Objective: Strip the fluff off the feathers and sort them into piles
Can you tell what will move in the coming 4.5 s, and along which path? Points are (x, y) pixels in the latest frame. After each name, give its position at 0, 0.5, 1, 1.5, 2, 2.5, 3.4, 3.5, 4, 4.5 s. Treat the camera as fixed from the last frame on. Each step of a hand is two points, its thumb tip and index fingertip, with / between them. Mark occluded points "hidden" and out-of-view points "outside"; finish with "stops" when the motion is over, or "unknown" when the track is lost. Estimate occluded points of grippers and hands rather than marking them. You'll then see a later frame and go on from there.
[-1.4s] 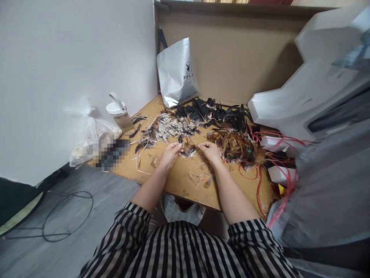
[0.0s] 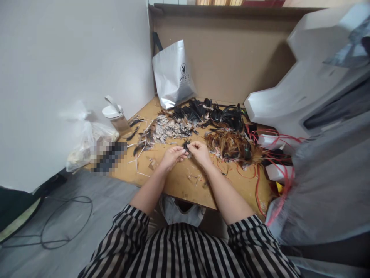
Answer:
small black feather: (185, 144) (186, 144) (169, 138) (174, 140) (181, 143) stops
small black feather: (188, 149) (188, 147) (181, 153) (190, 143) (189, 143) (188, 144) (187, 143) stops
left hand: (185, 151)/(185, 151) (186, 152)/(186, 151) (173, 143)/(172, 144) (178, 146)/(177, 146) (182, 149)/(182, 149) stops
right hand: (188, 146)/(188, 148) (186, 147)/(188, 150) (185, 154)/(186, 155) (189, 149)/(190, 151) (188, 149)/(190, 149) (187, 149)/(190, 151) (188, 149)/(189, 149) (188, 149)/(189, 150) (189, 147)/(189, 149) (185, 147)/(186, 148)

